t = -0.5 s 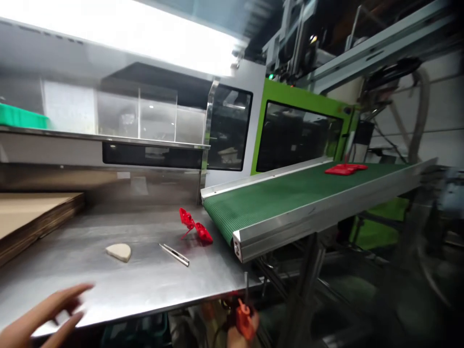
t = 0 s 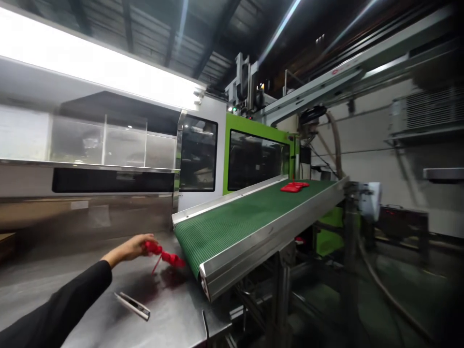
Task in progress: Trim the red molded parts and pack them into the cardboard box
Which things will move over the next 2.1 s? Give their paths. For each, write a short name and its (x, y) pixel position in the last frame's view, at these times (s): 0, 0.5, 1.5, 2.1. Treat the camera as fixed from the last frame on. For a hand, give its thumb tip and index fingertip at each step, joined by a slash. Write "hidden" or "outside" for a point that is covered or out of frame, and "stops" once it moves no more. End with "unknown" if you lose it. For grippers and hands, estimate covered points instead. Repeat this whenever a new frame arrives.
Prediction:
pair of red molded parts joined by a sprue: (164, 254) outside outside outside
left hand: (158, 247)/(160, 243) outside outside unknown
right hand: (209, 330)/(212, 298) outside outside outside

